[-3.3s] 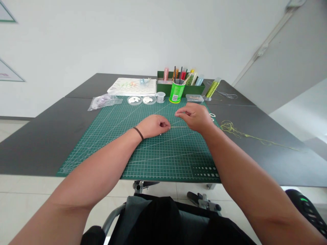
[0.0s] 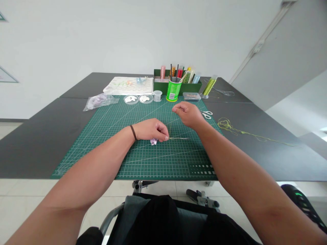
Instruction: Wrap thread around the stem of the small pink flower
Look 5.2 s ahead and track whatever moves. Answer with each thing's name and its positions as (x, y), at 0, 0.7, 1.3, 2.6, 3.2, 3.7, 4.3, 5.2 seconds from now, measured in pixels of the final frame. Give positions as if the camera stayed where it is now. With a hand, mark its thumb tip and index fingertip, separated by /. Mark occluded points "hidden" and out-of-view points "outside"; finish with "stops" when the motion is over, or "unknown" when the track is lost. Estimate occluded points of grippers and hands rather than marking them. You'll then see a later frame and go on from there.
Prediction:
small pink flower with thin stem: (154, 141) (154, 123) (152, 115) (153, 117) (156, 122) (157, 132) (153, 139) (154, 124)
fine green thread: (171, 124) (168, 111) (165, 103) (165, 106) (168, 110) (170, 117) (168, 125) (164, 115)
left hand: (167, 140)/(166, 141) (159, 114)/(159, 117) (152, 105)/(153, 106) (156, 105)/(156, 108) (163, 111)/(161, 113) (171, 126)/(169, 127) (167, 137)/(165, 138) (160, 117)/(159, 119)
right hand: (173, 109)/(173, 112) (176, 108)/(173, 113) (177, 108)/(173, 105) (172, 109)/(173, 111) (172, 110)/(172, 112) (168, 112)/(168, 115) (167, 115)/(166, 117) (167, 116)/(166, 119)

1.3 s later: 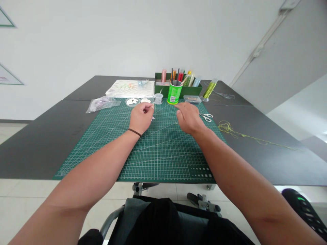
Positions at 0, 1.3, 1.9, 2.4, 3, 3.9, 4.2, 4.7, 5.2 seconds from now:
small pink flower with thin stem: (153, 118) (154, 120) (157, 125) (158, 135) (154, 141) (155, 127) (154, 123) (154, 121) (155, 123)
fine green thread: (166, 105) (166, 109) (168, 113) (170, 120) (168, 127) (165, 118) (165, 114) (167, 110) (168, 111)
left hand: (153, 108)/(154, 109) (157, 108)/(157, 111) (164, 114)/(162, 116) (171, 129)/(169, 129) (167, 139)/(166, 141) (161, 120)/(160, 122) (159, 114)/(158, 116) (159, 110)/(158, 112) (162, 111)/(160, 113)
right hand: (178, 111)/(174, 108) (173, 112)/(173, 114) (172, 113)/(172, 114) (169, 115)/(169, 117) (168, 118)/(167, 119) (168, 119)/(167, 121) (172, 115)/(170, 118) (176, 113)/(173, 114) (176, 113)/(173, 114)

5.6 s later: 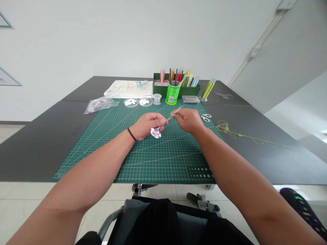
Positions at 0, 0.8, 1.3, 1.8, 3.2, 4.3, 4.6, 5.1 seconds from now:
small pink flower with thin stem: (156, 132) (154, 141) (155, 136) (153, 122) (157, 124) (156, 138) (154, 143) (154, 142)
fine green thread: (170, 117) (168, 126) (167, 123) (163, 114) (165, 113) (168, 123) (168, 128) (167, 128)
left hand: (167, 121)/(166, 124) (167, 138)/(165, 139) (165, 129)/(164, 130) (154, 110)/(155, 112) (160, 112)/(160, 113) (170, 131)/(169, 133) (169, 140)/(168, 142) (166, 139)/(165, 139)
right hand: (172, 115)/(170, 116) (169, 117)/(167, 119) (170, 119)/(167, 121) (173, 119)/(170, 119) (169, 115)/(171, 117) (166, 117)/(167, 117) stops

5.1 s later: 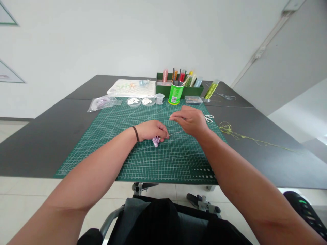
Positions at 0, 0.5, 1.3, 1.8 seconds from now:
small pink flower with thin stem: (156, 141) (156, 123) (158, 122) (162, 133)
fine green thread: (170, 127) (168, 113) (171, 108) (174, 116)
left hand: (169, 138)/(167, 139) (161, 113)/(161, 115) (163, 107)/(161, 111) (173, 122)/(171, 125)
right hand: (170, 117)/(169, 120) (175, 113)/(173, 115) (180, 109)/(177, 111) (175, 111)/(173, 113)

